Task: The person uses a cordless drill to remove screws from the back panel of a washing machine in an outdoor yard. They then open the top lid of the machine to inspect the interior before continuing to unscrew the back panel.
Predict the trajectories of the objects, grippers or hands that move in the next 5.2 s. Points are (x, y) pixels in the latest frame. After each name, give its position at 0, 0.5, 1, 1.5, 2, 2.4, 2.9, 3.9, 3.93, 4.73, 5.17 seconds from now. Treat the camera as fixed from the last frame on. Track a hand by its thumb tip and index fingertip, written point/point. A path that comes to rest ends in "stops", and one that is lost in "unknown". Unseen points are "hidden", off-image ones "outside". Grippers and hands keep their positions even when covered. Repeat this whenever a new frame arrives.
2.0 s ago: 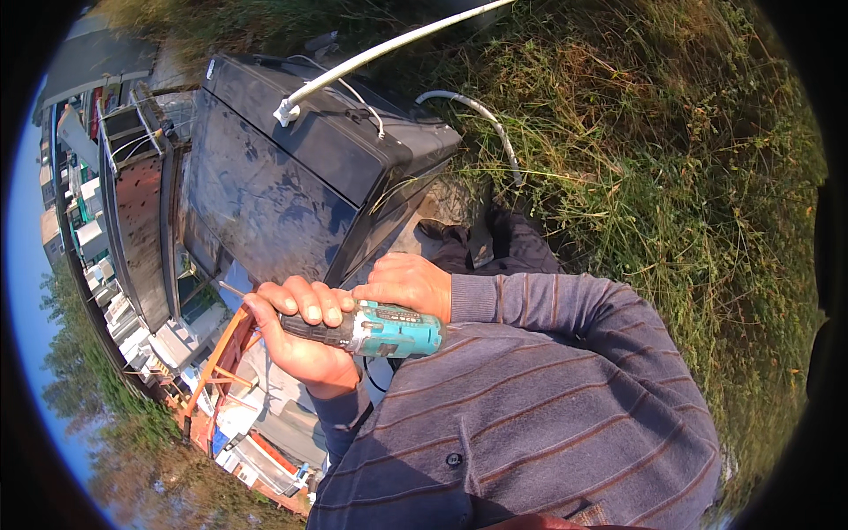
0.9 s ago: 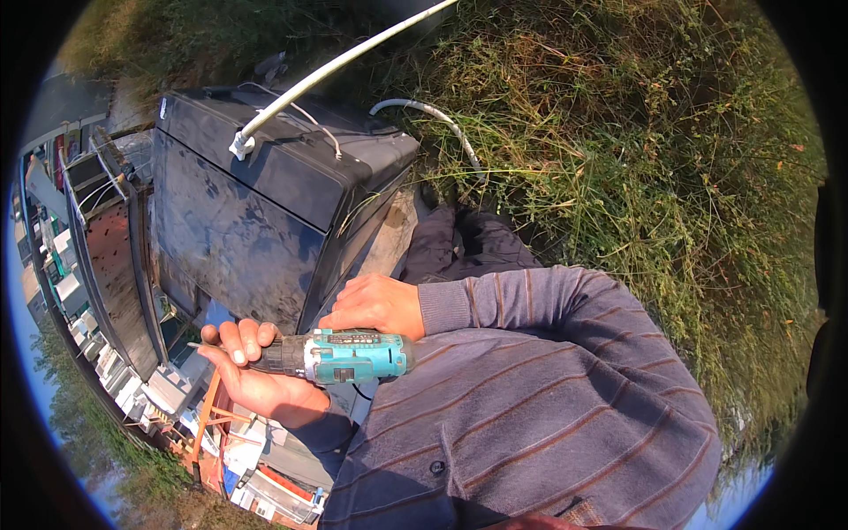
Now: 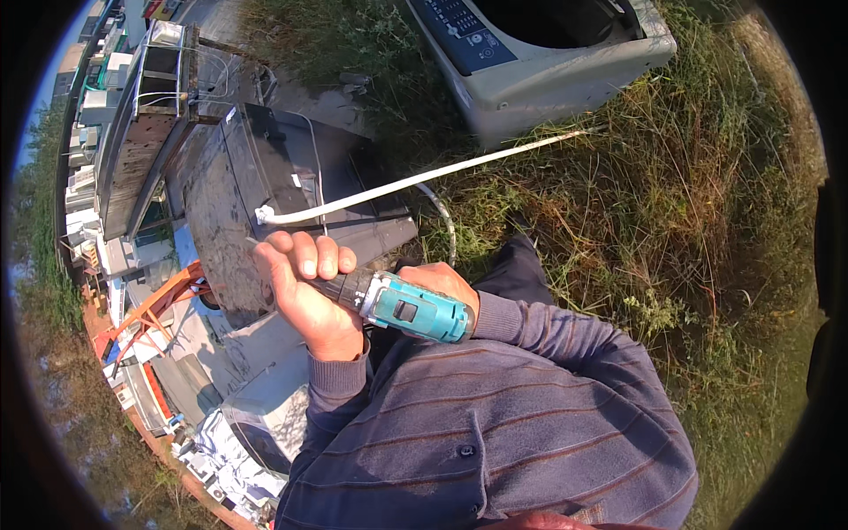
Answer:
teal cordless drill: (400, 305) (494, 259) (492, 267) (464, 296) (435, 326) (424, 328) (483, 246) (449, 203) (449, 204) (439, 204) (434, 202)
left hand: (249, 247)/(282, 245) (307, 233)/(356, 215) (305, 270)/(352, 257) (277, 300)/(323, 288) (270, 316)/(308, 310) (284, 313)/(317, 312) (428, 228)/(436, 237) (407, 213)/(403, 210) (406, 212)/(401, 211) (399, 219)/(393, 221) (396, 221)/(391, 219)
right hand: (401, 325)/(399, 299) (476, 259)/(452, 247) (487, 292)/(484, 272) (465, 306)/(468, 282) (446, 316)/(451, 299) (440, 317)/(435, 305) (495, 269)/(488, 264) (445, 209)/(447, 217) (445, 210)/(449, 218) (438, 213)/(439, 218) (437, 212)/(437, 216)

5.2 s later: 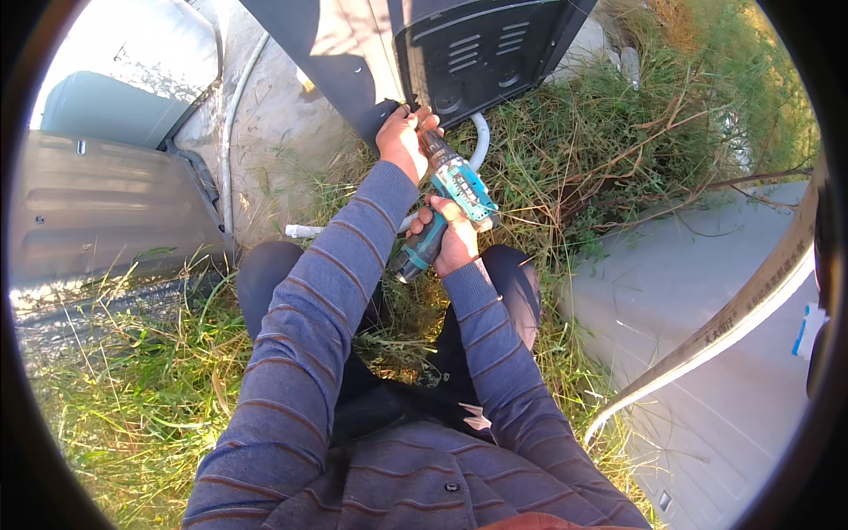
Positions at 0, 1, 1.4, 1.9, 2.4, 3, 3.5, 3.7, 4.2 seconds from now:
teal cordless drill: (456, 189) (460, 190) (463, 190) (520, 196) (586, 157) (592, 115) (589, 123) (591, 126) (610, 119)
left hand: (408, 114)/(412, 105) (396, 102)/(406, 105) (400, 99)/(406, 105) (403, 106)/(413, 108) (506, 111)/(516, 115) (549, 73)/(555, 74) (569, 66)/(567, 58) stops
right hand: (437, 197)/(428, 199) (441, 199)/(433, 203) (443, 199)/(434, 202) (507, 206)/(492, 202) (572, 147)/(566, 151) (582, 107)/(574, 114) (578, 111)/(567, 116) (580, 112)/(568, 116) (588, 110)/(590, 123)

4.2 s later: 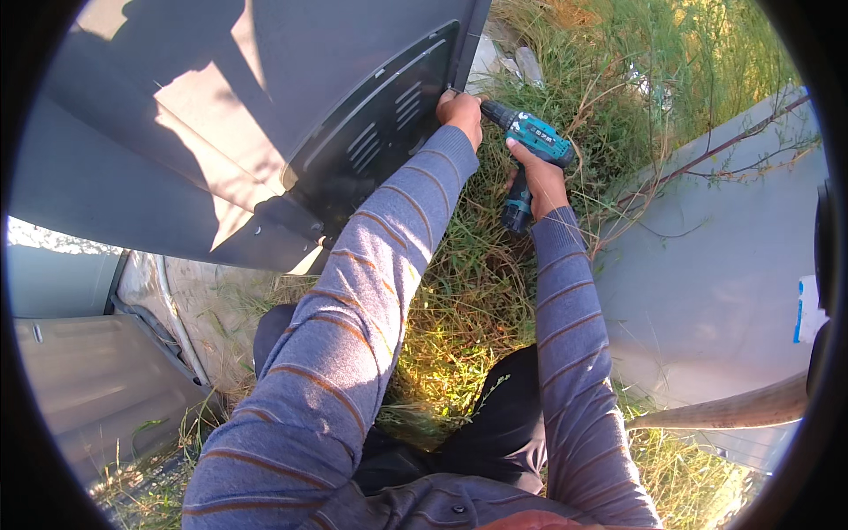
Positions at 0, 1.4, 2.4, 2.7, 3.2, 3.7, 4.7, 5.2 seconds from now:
teal cordless drill: (533, 140) (534, 152) (502, 215) (513, 216) (554, 223) (567, 220) (552, 204) (559, 208)
black vented back panel: (378, 129) (378, 129) (380, 139) (383, 143) (483, 195) (526, 247) (340, 285) (374, 281)
left hand: (475, 97)/(471, 88) (449, 82)/(459, 88) (355, 222)/(313, 225) (357, 222)/(328, 223) (433, 265)/(423, 276) (437, 286)/(426, 292) (255, 315)/(237, 310) (277, 308)/(271, 296)
right hand: (509, 143)/(515, 155) (508, 161)/(511, 168) (479, 222)/(484, 222) (490, 219)/(496, 218) (531, 216)/(535, 214) (549, 209)/(543, 215) (539, 195)/(530, 202) (529, 176)/(515, 181)

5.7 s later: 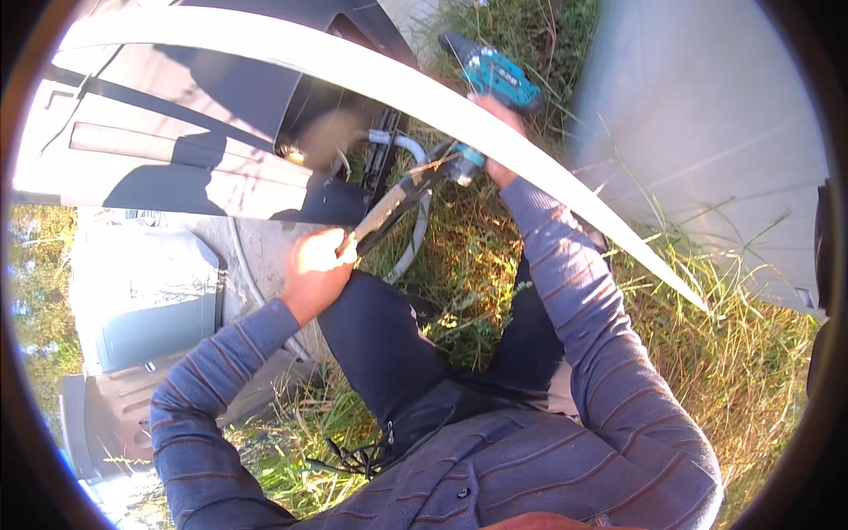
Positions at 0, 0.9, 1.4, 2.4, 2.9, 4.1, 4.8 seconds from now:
teal cordless drill: (493, 82) (517, 408) hidden (43, 193) (70, 128) (83, 127) (106, 31)
black vented back panel: (398, 201) (332, 328) (145, 345) (65, 306) (94, 323) (100, 347) (100, 347)
left hand: (352, 244)/(339, 253) (284, 371)/(278, 361) (108, 407)/(115, 410) (54, 317)/(53, 318) (82, 295)/(84, 306) (66, 245)/(71, 245) (107, 65)/(116, 59)
right hand: (476, 95)/(470, 102) (542, 446)/(499, 431) unknown

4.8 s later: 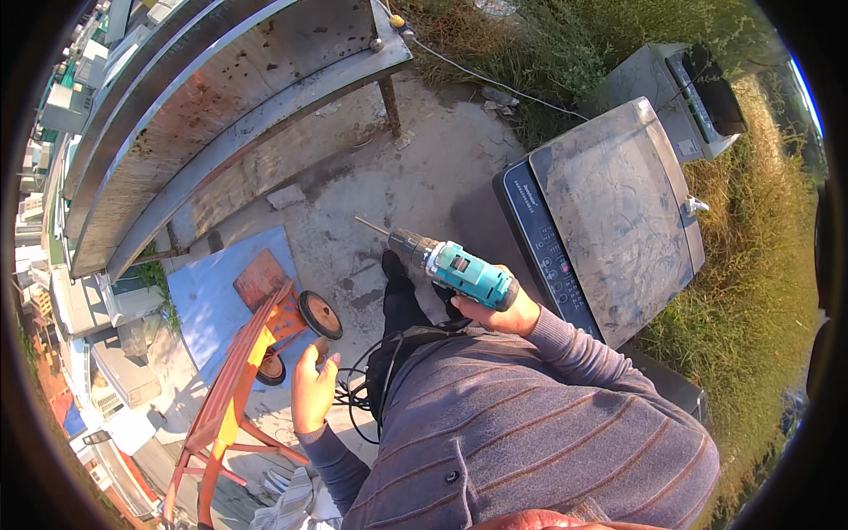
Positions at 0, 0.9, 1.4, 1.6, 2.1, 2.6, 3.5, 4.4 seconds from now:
teal cordless drill: (461, 272) (505, 155) (547, 159) (551, 172) (545, 182) (574, 115) (654, 101) (612, 112)
gray power cord: (510, 89) (510, 89) (510, 89) (510, 89) (546, 135) (591, 111) (624, 78) (705, 107)
left hand: (336, 357)/(322, 341) (445, 64)/(439, 63) (547, 98)/(548, 108) (545, 107)/(542, 117) (545, 122)/(540, 120) (589, 87)/(581, 89) (623, 38)/(624, 48) unknown
right hand: (458, 305)/(453, 291) (481, 166)/(487, 158) (523, 145)/(534, 145) (516, 144)/(531, 154) (508, 152)/(525, 158) (555, 100)/(566, 104) (631, 79)/(643, 83) (597, 101)/(616, 116)

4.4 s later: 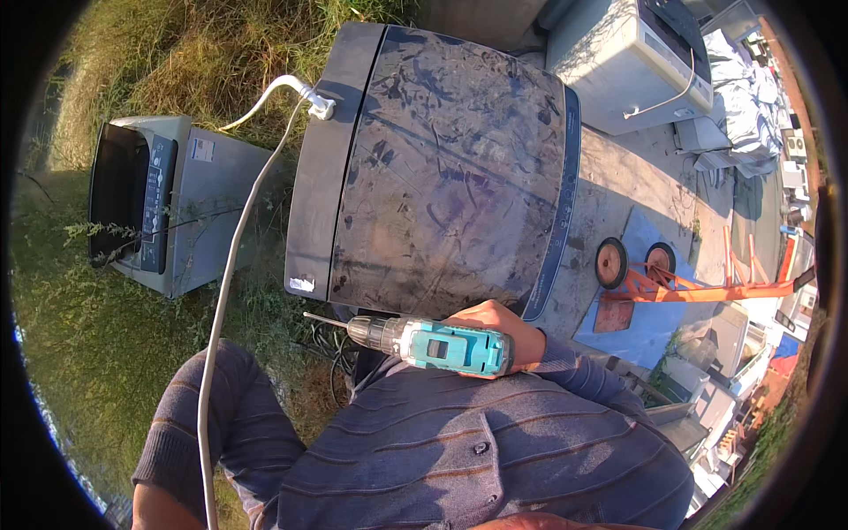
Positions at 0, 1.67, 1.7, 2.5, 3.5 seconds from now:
teal cordless drill: (437, 346) (295, 385) (292, 382) (256, 308) (308, 371)
gray power cord: (228, 272) (370, 337) stops
right hand: (461, 371)/(435, 338) (315, 398)/(317, 365) (313, 396)/(313, 362) (530, 318)/(540, 301) (591, 318)/(589, 296)

